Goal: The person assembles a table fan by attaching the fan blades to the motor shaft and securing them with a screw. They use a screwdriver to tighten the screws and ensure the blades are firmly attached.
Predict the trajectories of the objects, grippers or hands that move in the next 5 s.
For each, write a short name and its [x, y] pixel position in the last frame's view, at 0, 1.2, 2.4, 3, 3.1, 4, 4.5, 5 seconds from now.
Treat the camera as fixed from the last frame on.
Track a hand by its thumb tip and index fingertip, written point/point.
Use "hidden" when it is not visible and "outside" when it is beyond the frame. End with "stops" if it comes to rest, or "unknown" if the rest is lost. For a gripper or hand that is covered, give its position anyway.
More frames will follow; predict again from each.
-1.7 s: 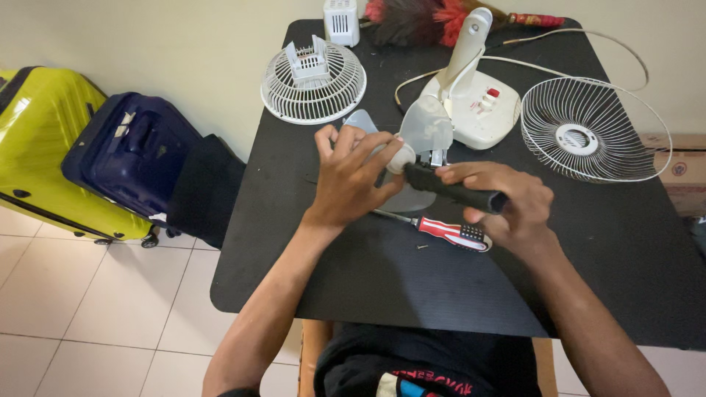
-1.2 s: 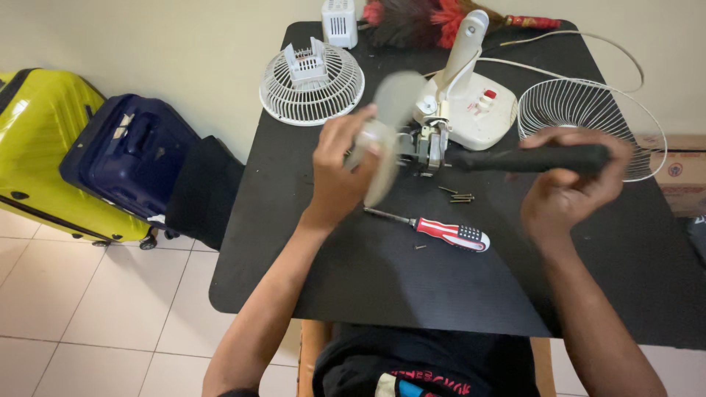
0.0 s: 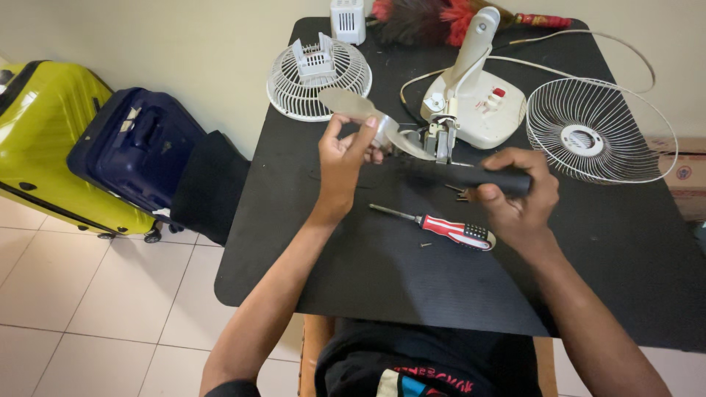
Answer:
translucent three-blade fan propeller: [381, 130] [380, 149] [379, 145] [353, 113] [356, 114] [391, 141] [435, 190] [407, 279]
black cleaning brush: [463, 175] [444, 173] [461, 150] [456, 183] [448, 182] [448, 151] [480, 121] [472, 129]
left hand: [373, 122]/[369, 118] [398, 154]/[385, 125] [398, 144]/[377, 129] [344, 107]/[350, 103] [343, 106]/[349, 102] [376, 124]/[384, 152] [392, 157]/[372, 93] [428, 223]/[431, 186]
right hand: [481, 181]/[496, 161] [441, 199]/[449, 179] [455, 186]/[470, 168] [462, 214]/[468, 181] [445, 206]/[459, 182] [456, 165]/[466, 142] [489, 141]/[504, 123] [483, 146]/[487, 127]

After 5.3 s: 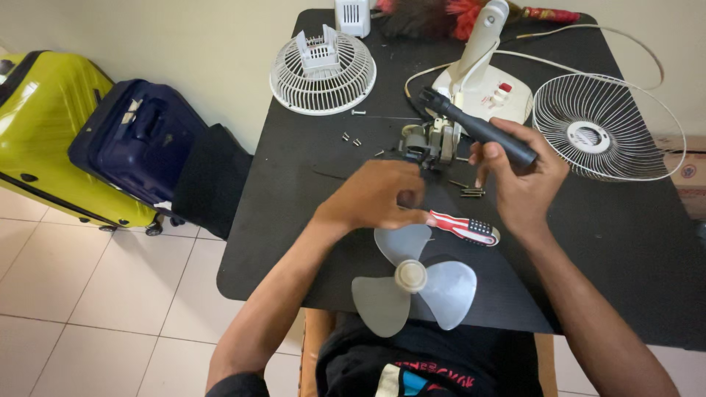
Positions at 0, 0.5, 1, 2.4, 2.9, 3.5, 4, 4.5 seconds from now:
translucent three-blade fan propeller: [410, 276] [414, 281] [409, 292] [397, 97] [394, 99] [386, 93] [374, 82] [343, 51]
black cleaning brush: [479, 128] [468, 136] [468, 140] [415, 169] [408, 172] [422, 183] [450, 151] [431, 123]
left hand: [428, 223]/[410, 203] [401, 243]/[366, 220] [402, 236]/[382, 239] [356, 122]/[353, 136] [356, 124]/[351, 143] [342, 124]/[342, 143] [329, 119]/[335, 137] [316, 107]/[324, 118]
right hand: [488, 142]/[492, 124] [480, 149]/[483, 131] [479, 150]/[477, 134] [428, 194]/[429, 161] [420, 213]/[415, 191] [435, 211]/[433, 193] [464, 174]/[471, 147] [448, 150]/[451, 123]

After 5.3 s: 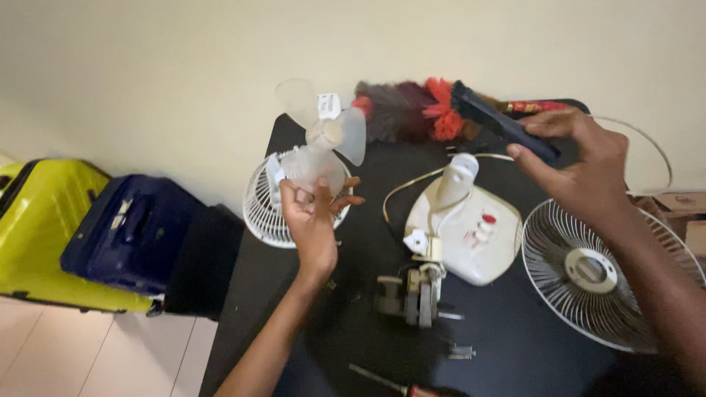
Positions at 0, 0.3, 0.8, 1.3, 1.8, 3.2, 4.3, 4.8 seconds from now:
translucent three-blade fan propeller: [325, 135] [356, 101] [366, 101] [363, 120] [359, 211] [348, 345] [308, 310] [308, 310]
black cleaning brush: [502, 121] [471, 133] [435, 145] [460, 135] stops
left hand: [321, 177]/[316, 177] [350, 144]/[342, 148] [351, 141]/[345, 149] [340, 157]/[335, 163] [307, 236]/[304, 237] [400, 367]/[388, 324] [397, 314]/[394, 278] [483, 262]/[482, 239]
right hand: [512, 145]/[539, 130] [480, 156]/[488, 136] [450, 161]/[440, 139] [485, 144]/[484, 126] [547, 212]/[545, 197] [480, 337]/[492, 321] [495, 312]/[503, 299] [491, 311]/[499, 292]

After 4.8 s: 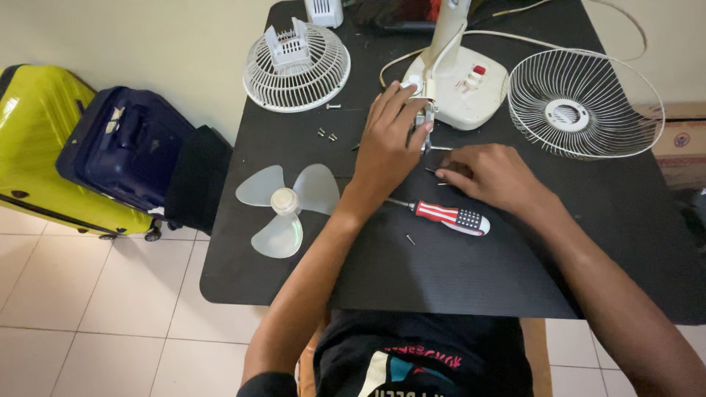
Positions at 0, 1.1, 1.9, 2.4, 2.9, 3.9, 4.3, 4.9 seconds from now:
short dark screw: [409, 239] [409, 239] [407, 242] [406, 212] [418, 185] [420, 241] stops
left hand: [426, 124]/[422, 101] [400, 126]/[399, 106] [395, 124]/[389, 102] [387, 119]/[381, 97] [388, 118]/[384, 98] [392, 117]/[388, 98] [396, 121]/[395, 106] [418, 141]/[413, 114]
right hand: [441, 176]/[446, 163] [435, 167]/[444, 167] [405, 242]/[400, 226] [411, 211]/[406, 203] [422, 185]/[419, 178] [430, 171]/[422, 164] [446, 164]/[454, 159] [445, 177]/[449, 172]

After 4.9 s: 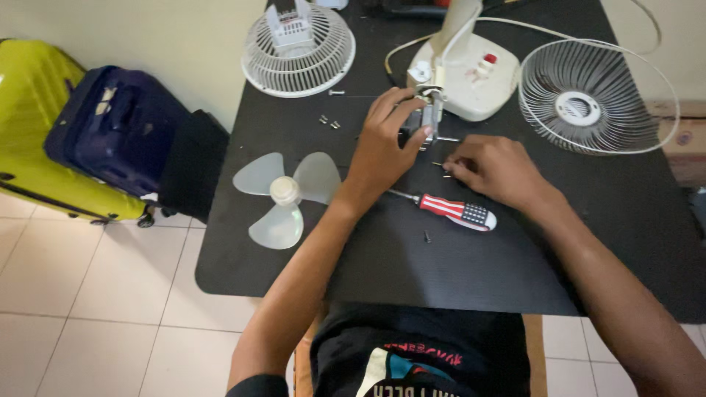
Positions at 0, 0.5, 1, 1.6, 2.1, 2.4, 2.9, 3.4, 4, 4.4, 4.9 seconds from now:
long silver screw: [439, 164] [439, 164] [454, 160] [462, 121] [450, 119] [446, 121] [448, 121] [445, 125] [444, 124] [443, 122] hidden
left hand: [426, 132]/[422, 103] [428, 139]/[422, 98] [426, 139]/[413, 94] [433, 146]/[409, 102] [433, 143]/[413, 110] [432, 142]/[414, 109] [430, 142]/[416, 109] [431, 146]/[415, 111] [426, 151]/[417, 113] stops
right hand: [452, 171]/[456, 165] [448, 170]/[454, 161] [466, 160]/[469, 157] [474, 128]/[467, 117] [461, 123]/[456, 115] [455, 125]/[451, 117] [457, 126]/[455, 115] [452, 132]/[454, 122] [452, 129]/[451, 120] stops

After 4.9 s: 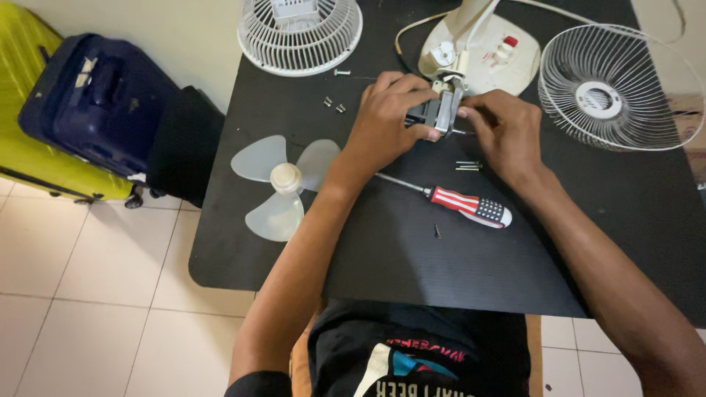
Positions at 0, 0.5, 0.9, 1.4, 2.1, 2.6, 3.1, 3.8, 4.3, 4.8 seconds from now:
right hand: [463, 112]/[468, 105] [461, 107]/[468, 106] [461, 107]/[464, 106] [460, 110]/[463, 103] [462, 115]/[468, 102] [460, 115]/[468, 105] [466, 112]/[469, 101] [471, 137]/[474, 125] [467, 112]/[468, 100] [463, 114]/[468, 101]

